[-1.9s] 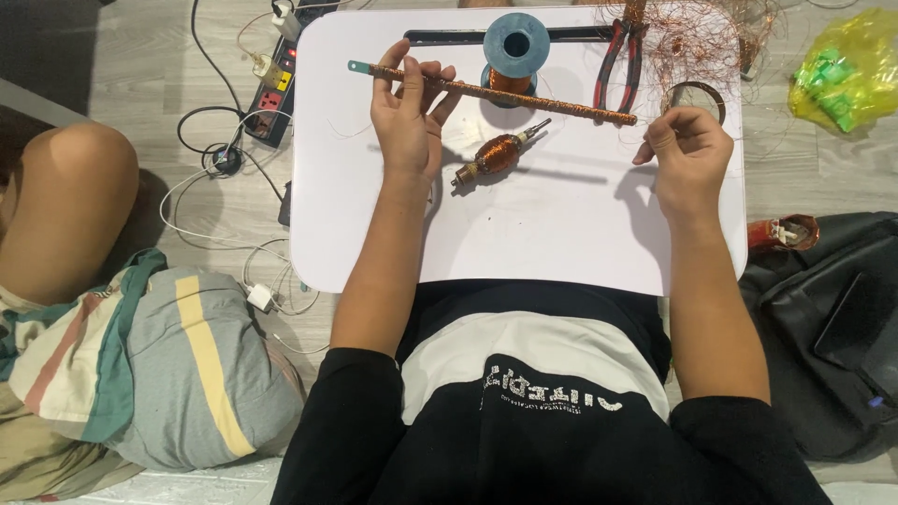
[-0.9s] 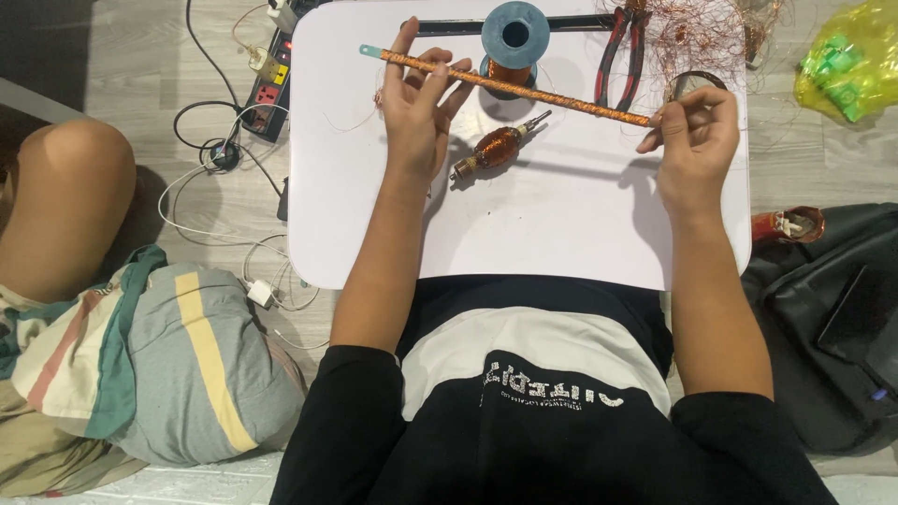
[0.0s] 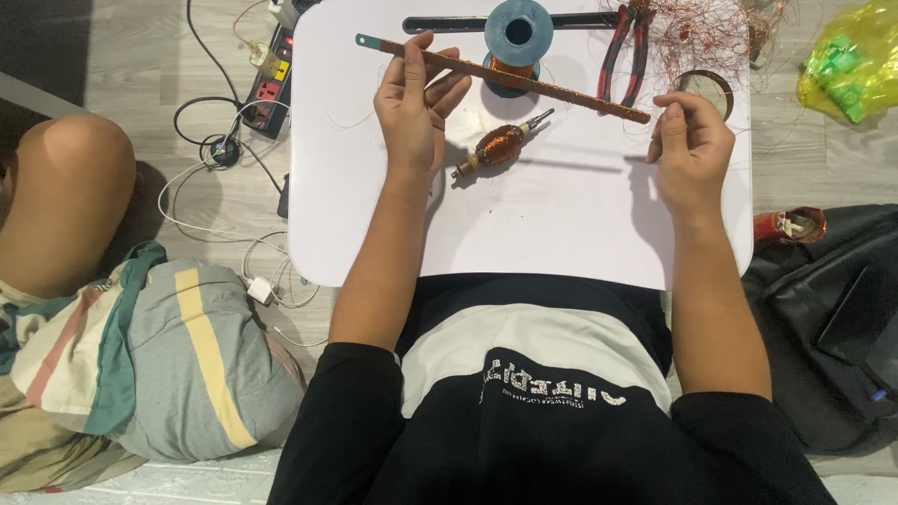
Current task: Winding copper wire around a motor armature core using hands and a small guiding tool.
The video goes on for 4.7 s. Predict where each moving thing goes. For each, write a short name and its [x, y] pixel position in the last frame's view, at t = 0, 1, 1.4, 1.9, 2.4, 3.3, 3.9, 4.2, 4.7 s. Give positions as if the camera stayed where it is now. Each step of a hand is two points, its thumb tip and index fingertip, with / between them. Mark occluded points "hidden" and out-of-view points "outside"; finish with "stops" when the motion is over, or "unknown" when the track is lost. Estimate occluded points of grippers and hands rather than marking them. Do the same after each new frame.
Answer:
hacksaw blade wrapped in copper wire: [504, 79] [513, 92] [503, 102] [546, 184] [553, 169] [546, 175] [545, 172] [542, 175] [558, 155]
left hand: [410, 55]/[430, 39] [415, 57]/[427, 56] [420, 58]/[436, 59] [527, 111]/[529, 110] [535, 126]/[544, 92] [519, 105]/[535, 107] [520, 112]/[535, 106] [515, 110]/[535, 99] [498, 95]/[516, 84]
right hand: [668, 108]/[659, 101] [682, 116]/[664, 122] [699, 138]/[681, 144] [534, 140]/[529, 120] [546, 128]/[533, 124] [539, 156]/[536, 139] [542, 156]/[534, 140] [542, 161]/[528, 128] [542, 157]/[538, 141]

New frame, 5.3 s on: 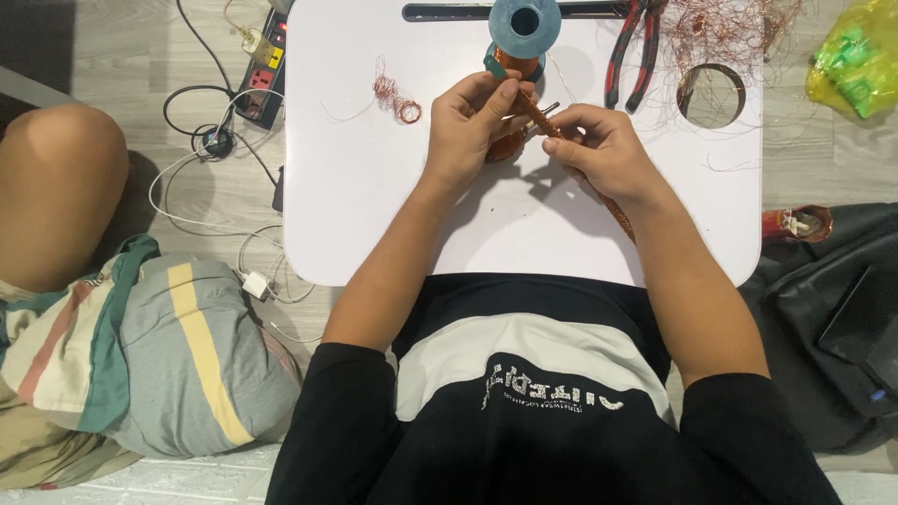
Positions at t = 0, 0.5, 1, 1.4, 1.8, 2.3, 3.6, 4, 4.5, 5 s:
hacksaw blade wrapped in copper wire: [567, 149] [568, 142] [586, 137] [590, 139] [585, 141] [589, 141] [603, 120] stops
left hand: [511, 92]/[518, 80] [507, 91]/[513, 85] [517, 101]/[525, 84] [515, 99]/[529, 67] [508, 95]/[521, 83] [517, 103]/[522, 70] [516, 85]/[512, 83] [515, 81]/[511, 82] [511, 77]/[510, 80] [511, 73]/[513, 70]
right hand: [545, 145]/[543, 136] [546, 151]/[543, 133] [566, 125]/[565, 107] [563, 131]/[562, 107] [559, 130]/[558, 109] [562, 122]/[560, 104] [568, 112]/[573, 103] stops

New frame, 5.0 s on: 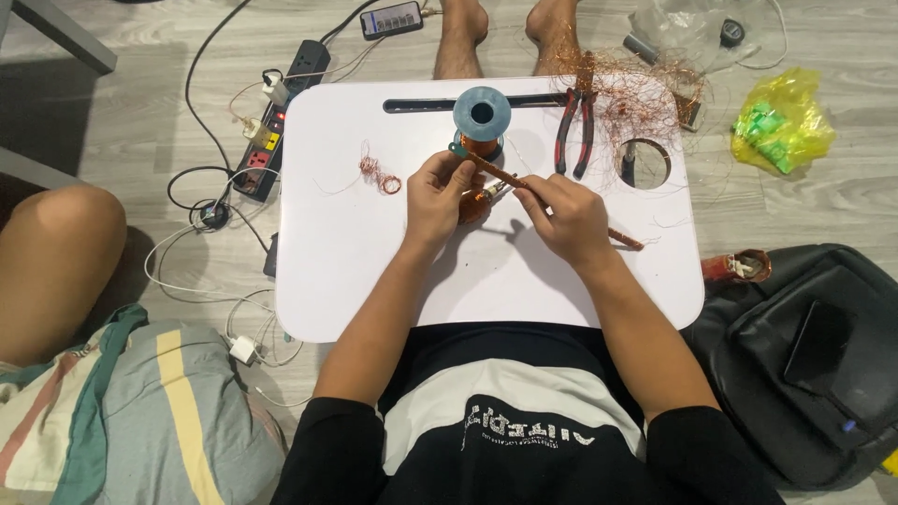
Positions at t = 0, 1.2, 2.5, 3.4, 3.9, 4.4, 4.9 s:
left hand: [470, 163]/[473, 160] [471, 168]/[474, 166] [470, 166]/[477, 162] [469, 164]/[474, 164] [465, 162]/[474, 155] [470, 164]/[461, 141] [463, 158]/[469, 156]
right hand: [518, 187]/[522, 184] [517, 189]/[521, 184] [514, 182]/[516, 169] [516, 182]/[512, 169] [519, 178]/[515, 168] [518, 177]/[518, 162] [513, 182]/[510, 174]

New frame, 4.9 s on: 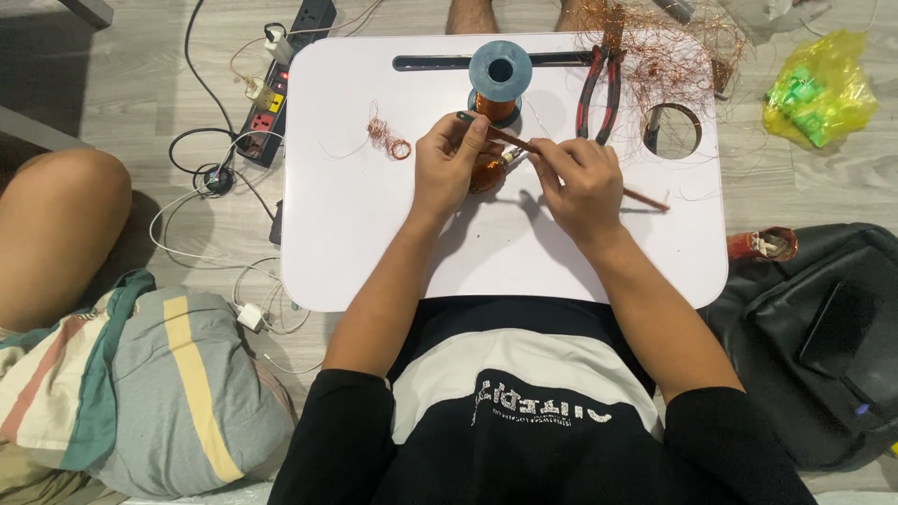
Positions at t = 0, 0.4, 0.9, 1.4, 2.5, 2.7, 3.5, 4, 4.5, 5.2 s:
hacksaw blade wrapped in copper wire: [563, 161] [555, 168] [565, 174] [574, 148] [583, 158] [581, 155] [580, 151] [581, 167] [590, 168] [598, 169]
left hand: [482, 120]/[487, 118] [483, 120]/[489, 135] [499, 116]/[498, 133] [487, 137]/[478, 106] [488, 136]/[492, 124] [476, 129]/[487, 102] [485, 136]/[488, 108] [491, 139]/[499, 122] [504, 159]/[510, 142] [392, 221]/[367, 210]
right hand: [533, 149]/[530, 139] [528, 155]/[528, 145] [535, 159]/[537, 144] [543, 137]/[544, 132] [538, 148]/[542, 142] [536, 148]/[543, 145] [538, 143]/[544, 142] [542, 157]/[548, 150] [541, 166]/[543, 155] [556, 172]/[553, 153]

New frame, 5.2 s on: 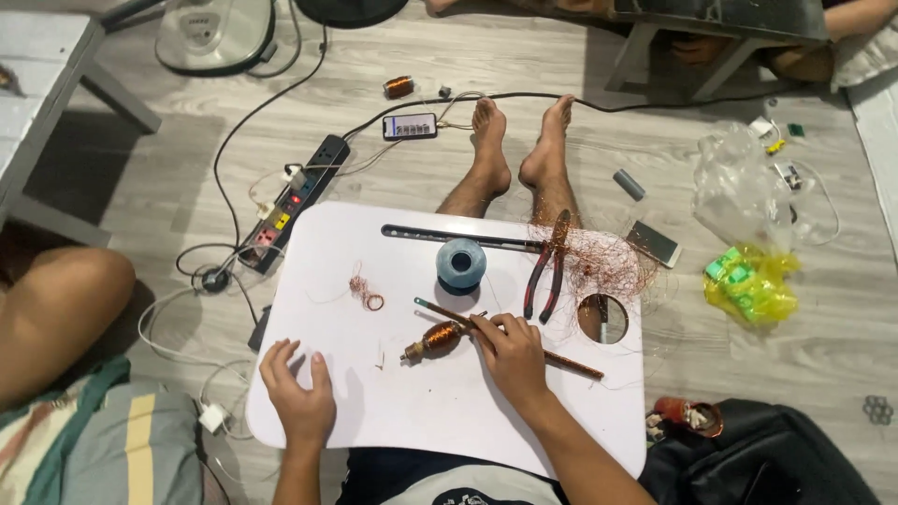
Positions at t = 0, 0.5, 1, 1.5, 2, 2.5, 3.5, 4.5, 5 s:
hacksaw blade wrapped in copper wire: [508, 338] [499, 334] [501, 331] [503, 333] [504, 335] [496, 331] [495, 331] [493, 329] [490, 325]
left hand: [318, 358]/[299, 343] [318, 364]/[308, 349] [346, 358]/[335, 340] [347, 350]/[329, 329] [352, 345]/[334, 324] [410, 300]/[412, 285] [417, 304]/[419, 300] [422, 306]/[425, 302] [423, 304]/[418, 292]
right hand: [473, 334]/[472, 317] [469, 324]/[470, 311] [468, 322]/[472, 309] [471, 319]/[477, 310] [469, 319]/[475, 315] [464, 321]/[470, 314] [468, 312]/[467, 309] stops

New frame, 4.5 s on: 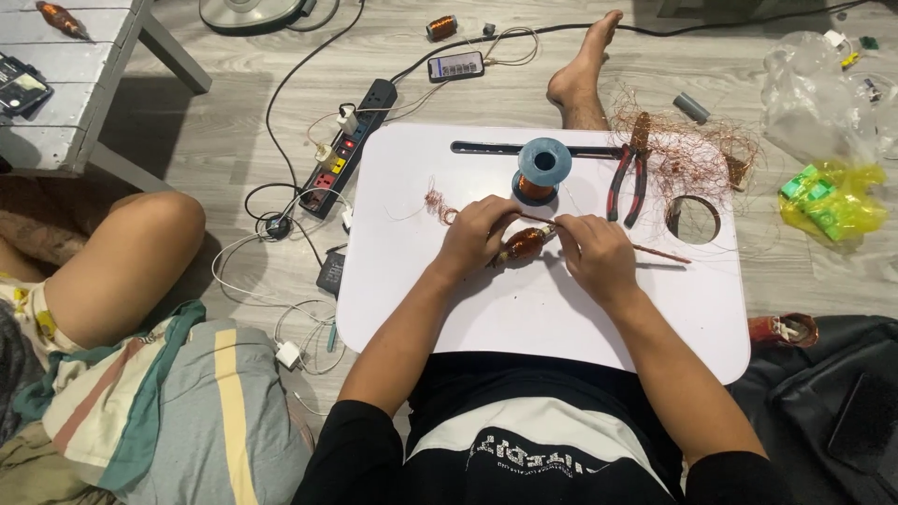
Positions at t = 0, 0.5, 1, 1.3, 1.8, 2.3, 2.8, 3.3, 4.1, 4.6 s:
hacksaw blade wrapped in copper wire: [593, 234] [590, 230] [600, 229] [593, 232] [589, 236] [589, 240] [596, 242] [581, 241] [525, 205] [530, 199]
left hand: [518, 216]/[521, 211] [518, 214]/[512, 203] [516, 213]/[521, 203] [517, 216]/[514, 209] [505, 210]/[515, 192] [512, 227]/[511, 202] [514, 225]/[518, 207] [508, 216]/[515, 201] [442, 177]/[440, 159] [434, 173]/[426, 157]
right hand: [558, 225]/[557, 220] [558, 225]/[559, 216] [559, 223]/[559, 215] [558, 223]/[560, 218] [556, 225]/[559, 224] [553, 228]/[557, 229] [554, 229]/[560, 230] [548, 232]/[552, 227] [620, 244]/[618, 230] [635, 227]/[641, 215]

